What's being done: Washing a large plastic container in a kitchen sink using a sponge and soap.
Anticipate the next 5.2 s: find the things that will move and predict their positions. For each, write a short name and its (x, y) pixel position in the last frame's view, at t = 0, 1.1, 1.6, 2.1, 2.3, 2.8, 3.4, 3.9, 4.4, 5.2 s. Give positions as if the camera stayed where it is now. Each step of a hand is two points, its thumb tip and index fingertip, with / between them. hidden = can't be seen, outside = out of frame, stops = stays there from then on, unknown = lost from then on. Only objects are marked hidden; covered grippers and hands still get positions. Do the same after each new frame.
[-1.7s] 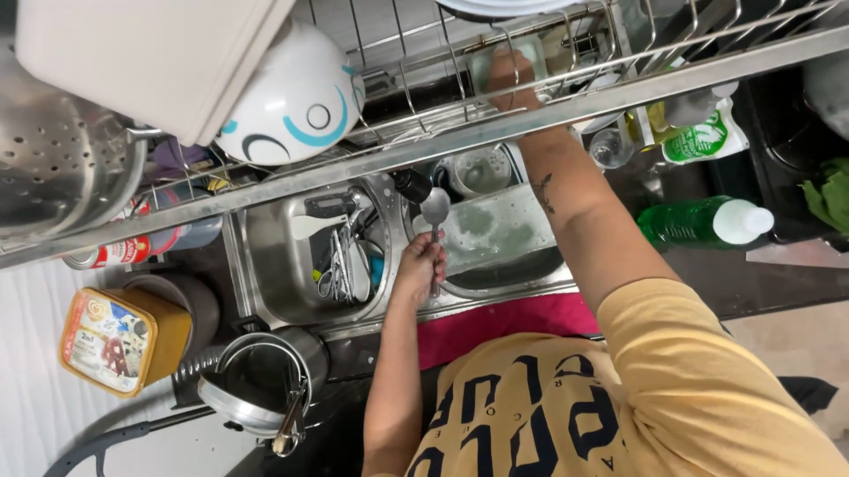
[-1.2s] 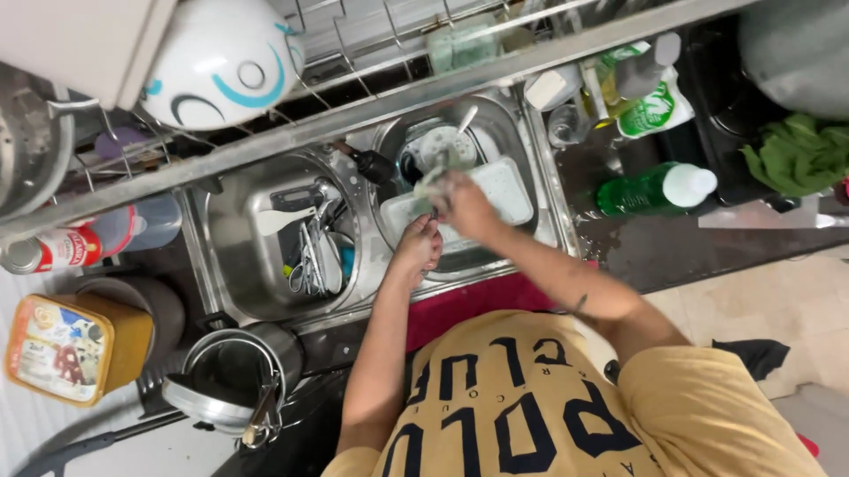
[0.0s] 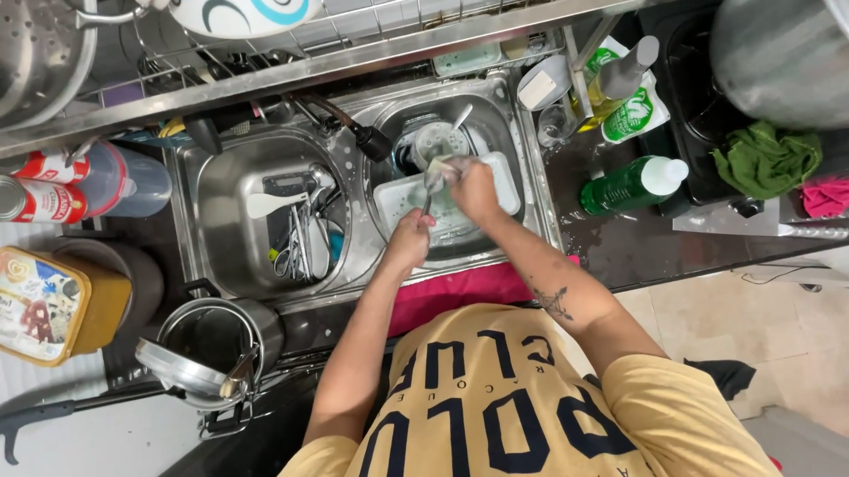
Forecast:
metal spoon: (428, 200) (433, 212) (423, 212) (439, 192) (438, 189) (449, 184) (445, 210) (404, 200) (378, 186) (415, 187)
yellow and brown sponge: (443, 171) (442, 193) (433, 209) (456, 175) (449, 177) (478, 194) (457, 191) (411, 177) (385, 169) (421, 158)
left hand: (421, 218)/(438, 221) (436, 208)/(442, 223) (419, 217)/(411, 232) (442, 195)/(445, 219) (438, 189)/(448, 216) (440, 200)/(437, 215) (434, 229)/(435, 237) (399, 214)/(407, 224) (381, 201)/(384, 207) (409, 205)/(409, 214)
right hand: (436, 177)/(434, 174) (435, 201)/(452, 204) (438, 214)/(443, 218) (453, 170)/(446, 159) (446, 167)/(438, 165) (498, 157)/(455, 163) (463, 169)/(456, 190) (407, 192)/(407, 157) (371, 170)/(373, 164) (423, 159)/(410, 165)

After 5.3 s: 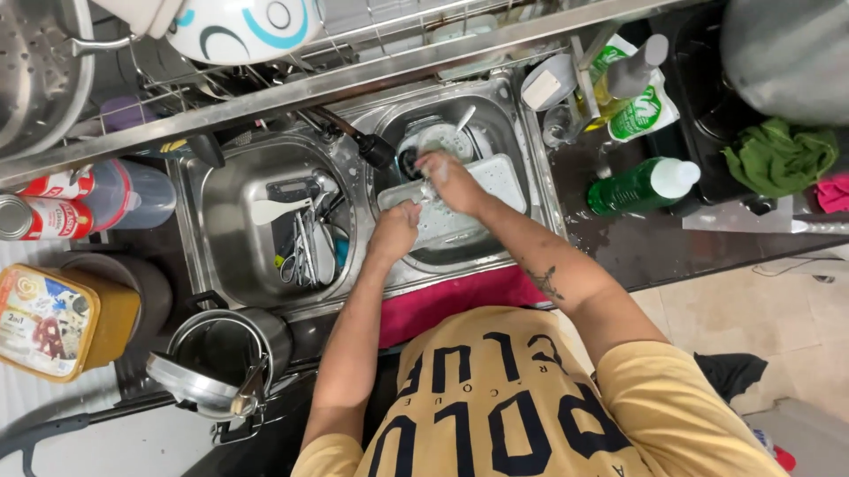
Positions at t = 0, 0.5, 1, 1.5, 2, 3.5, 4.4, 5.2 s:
metal spoon: (422, 189) (443, 204) (428, 182) (446, 165) (450, 162) (450, 204) (399, 191) (435, 190)
yellow and brown sponge: (428, 159) (449, 167) (447, 178) (469, 152) (442, 194) (453, 184) (493, 203) (466, 172)
left hand: (417, 210)/(416, 219) (439, 216)/(432, 228) (433, 201)/(440, 198) (429, 196)/(434, 223) (409, 187)/(428, 192) (451, 223)/(456, 233) (393, 166)/(411, 191) (442, 188)/(441, 222)
right hand: (426, 166)/(417, 171) (439, 169)/(441, 173) (455, 147)/(429, 169) (460, 140)/(462, 135) (431, 194)/(439, 193) (447, 177)/(443, 141) (504, 179)/(491, 174) (454, 172)/(451, 165)

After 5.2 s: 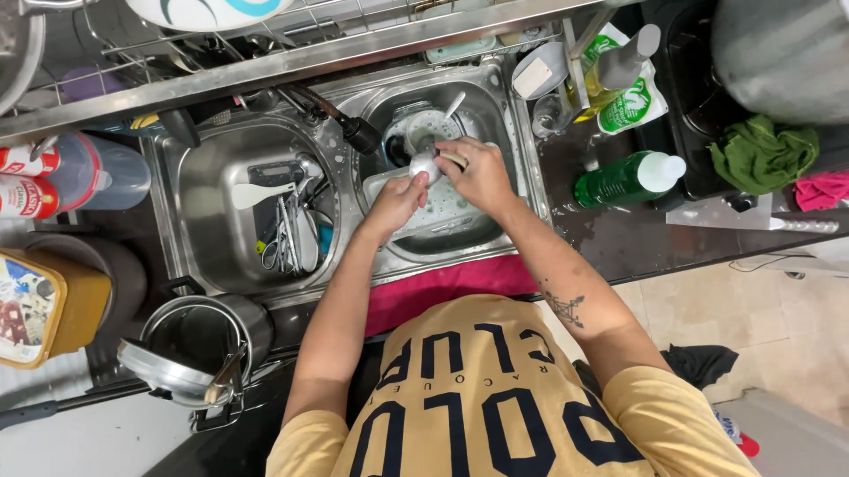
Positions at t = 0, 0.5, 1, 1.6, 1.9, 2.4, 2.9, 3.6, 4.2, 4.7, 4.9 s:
metal spoon: (418, 176) (419, 178) (420, 177) (431, 190) (432, 191) (425, 188) (383, 185) (433, 187) (428, 190) (453, 196) (441, 207)
yellow and brown sponge: (450, 159) (453, 161) (459, 156) (454, 165) (453, 165) (444, 171) (457, 177) (448, 161) (449, 164) (467, 174) (455, 179)
left hand: (425, 175)/(424, 210) (426, 178)/(424, 214) (421, 175)/(429, 204) (440, 191)/(446, 215) (439, 191)/(442, 214) (432, 190)/(435, 213) (378, 169)/(390, 190) (441, 200)/(436, 220) (437, 198)/(435, 223) (448, 204)/(447, 221) (442, 215)/(440, 227)
right hand: (438, 158)/(435, 151) (440, 165)/(439, 159) (460, 137)/(447, 138) (449, 152)/(443, 163) (448, 151)/(443, 156) (445, 151)/(441, 164) (491, 153)/(455, 158) (433, 154)/(434, 156) (440, 144)/(437, 148) (484, 148)/(459, 170) (456, 163)/(450, 187)

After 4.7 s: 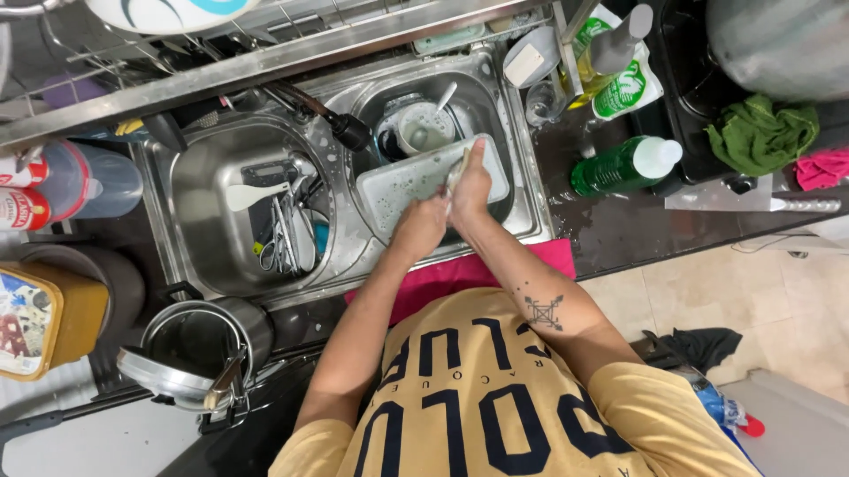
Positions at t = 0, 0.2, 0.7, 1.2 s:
metal spoon: (447, 192) (436, 204) (413, 190) (432, 180)
yellow and brown sponge: (460, 170) (448, 175) (467, 162) (438, 184)
left hand: (442, 201)/(442, 218) (437, 212)/(435, 224) (407, 201)/(402, 206) (424, 205)/(430, 199)
right hand: (477, 143)/(453, 166) (449, 159)/(444, 183) (495, 129)/(459, 148) (423, 179)/(432, 142)

